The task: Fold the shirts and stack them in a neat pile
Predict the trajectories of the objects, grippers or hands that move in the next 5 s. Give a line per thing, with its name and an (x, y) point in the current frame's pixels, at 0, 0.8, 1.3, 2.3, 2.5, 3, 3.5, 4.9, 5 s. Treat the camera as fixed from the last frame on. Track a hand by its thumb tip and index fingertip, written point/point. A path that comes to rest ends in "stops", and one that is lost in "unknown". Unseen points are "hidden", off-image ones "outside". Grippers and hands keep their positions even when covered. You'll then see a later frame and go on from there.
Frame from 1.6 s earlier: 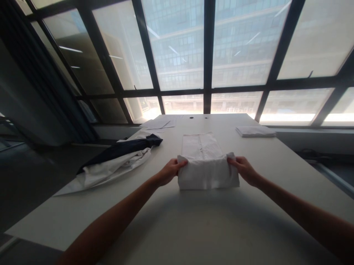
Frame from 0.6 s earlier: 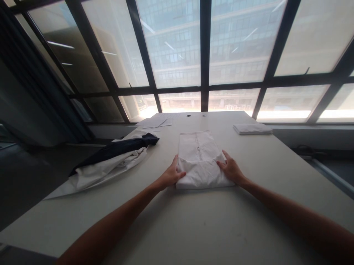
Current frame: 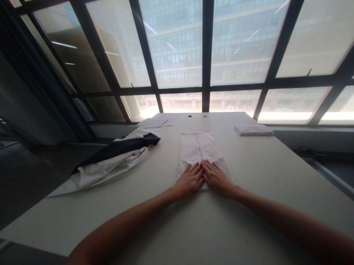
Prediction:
white button-up shirt: (201, 157) (202, 159) (201, 158) (206, 178) (206, 177) (206, 174) (209, 195) stops
left hand: (206, 179)/(207, 165) (183, 159)/(181, 153) (199, 178)/(202, 165) (199, 172)/(203, 162) (200, 164)/(203, 155) (199, 152)/(200, 146) (200, 165)/(201, 155) (186, 149)/(182, 149) (186, 149)/(183, 148)
right hand: (203, 175)/(200, 162) (220, 157)/(219, 150) (209, 173)/(202, 163) (209, 173)/(202, 164) (208, 164)/(202, 156) (210, 149)/(208, 144) (213, 160)/(209, 154) (217, 147)/(219, 144) (217, 148)/(220, 145)

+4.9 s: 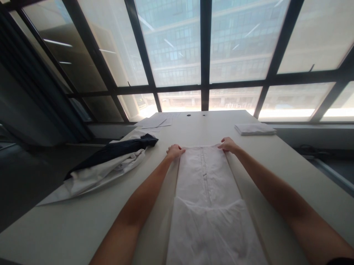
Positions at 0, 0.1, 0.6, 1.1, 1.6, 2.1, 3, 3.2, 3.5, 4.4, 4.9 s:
white button-up shirt: (209, 200) (209, 200) (208, 194) (208, 192) (209, 201) (208, 201) (208, 199) (209, 200) (209, 199) (208, 198) (207, 185)
left hand: (185, 150)/(181, 150) (185, 150)/(182, 150) (184, 141)/(181, 138) (183, 145)/(181, 142) (180, 172)/(181, 172) (177, 179)/(182, 179) (180, 152)/(178, 152) (181, 162)/(181, 162) (183, 166)/(188, 156) (184, 160)/(187, 156) (186, 138)/(186, 137)
right hand: (217, 148)/(220, 144) (217, 149)/(220, 146) (214, 141)/(219, 141) (223, 142)/(224, 144) (229, 169)/(225, 170) (233, 175)/(225, 178) (222, 157)/(219, 158) (222, 160)/(214, 155) (223, 163)/(213, 157) (220, 156)/(218, 155) (216, 133)/(217, 137)

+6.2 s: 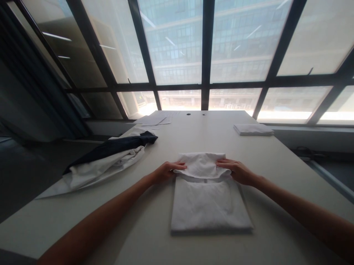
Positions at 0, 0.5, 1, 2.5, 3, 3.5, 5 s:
left hand: (179, 173)/(186, 168) (182, 173)/(189, 168) (182, 175)/(187, 173) (215, 173)/(224, 169) (215, 174)/(224, 169) (214, 172)/(223, 167) (227, 230)/(226, 193)
right hand: (228, 170)/(215, 166) (224, 169)/(217, 166) (224, 174)/(216, 168) (216, 142)/(212, 138) (212, 145)/(212, 141) (217, 147)/(214, 147) (218, 155)/(215, 153)

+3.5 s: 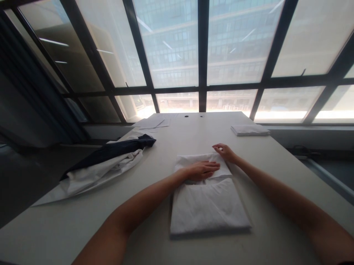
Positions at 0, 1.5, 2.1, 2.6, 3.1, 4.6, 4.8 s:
white button-up shirt: (206, 191) (206, 188) (196, 160) stops
left hand: (213, 174)/(221, 169) (226, 232)/(225, 195) (168, 161)/(181, 160) (215, 176)/(220, 164) (212, 171)/(219, 165) (210, 175)/(222, 169) (211, 175)/(222, 168)
right hand: (215, 149)/(212, 149) (216, 157)/(213, 154) (224, 162)/(229, 168) (222, 176)/(220, 164) (223, 171)/(219, 163) (222, 165)/(229, 177) (219, 166)/(227, 177)

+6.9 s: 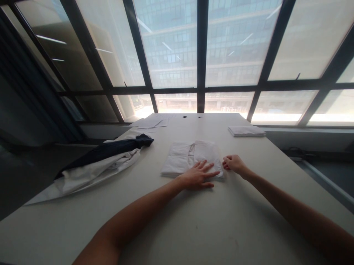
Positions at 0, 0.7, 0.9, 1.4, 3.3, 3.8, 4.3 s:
white button-up shirt: (192, 158) (193, 158) (193, 157) (193, 159) (207, 153) (200, 153) (200, 153)
left hand: (214, 187)/(219, 173) (219, 168)/(216, 157) (220, 177)/(221, 163) (207, 179)/(213, 170) (215, 165)/(216, 154) (200, 173)/(208, 163) (188, 160)/(189, 161)
right hand: (222, 159)/(222, 163) (214, 146)/(213, 143) (206, 148)/(205, 144) (202, 149)/(203, 144) (212, 139)/(211, 141) (214, 142)/(213, 143) (214, 141)/(213, 142)

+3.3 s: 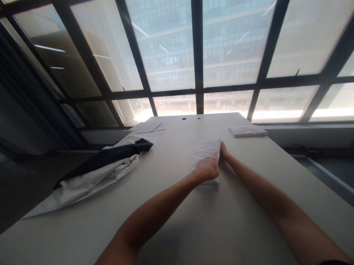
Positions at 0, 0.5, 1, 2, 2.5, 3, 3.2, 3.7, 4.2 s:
white button-up shirt: (207, 156) (200, 157) (200, 157) (189, 153) (191, 149) (195, 151) (195, 152) (194, 154) (193, 160)
left hand: (216, 170)/(217, 157) (201, 178)/(209, 168) (187, 165)/(189, 166) (170, 135)/(169, 134) (203, 163)/(205, 156) (182, 152)/(185, 147) (180, 154)/(180, 150) (173, 150)/(175, 149) (176, 157)/(174, 151)
right hand: (212, 141)/(211, 144) (214, 144)/(214, 146) (214, 143)/(213, 145) (202, 141)/(204, 144) (199, 133)/(203, 135) (204, 135)/(207, 138) (204, 135)/(208, 139) (207, 142)/(211, 144) (216, 163)/(206, 160)

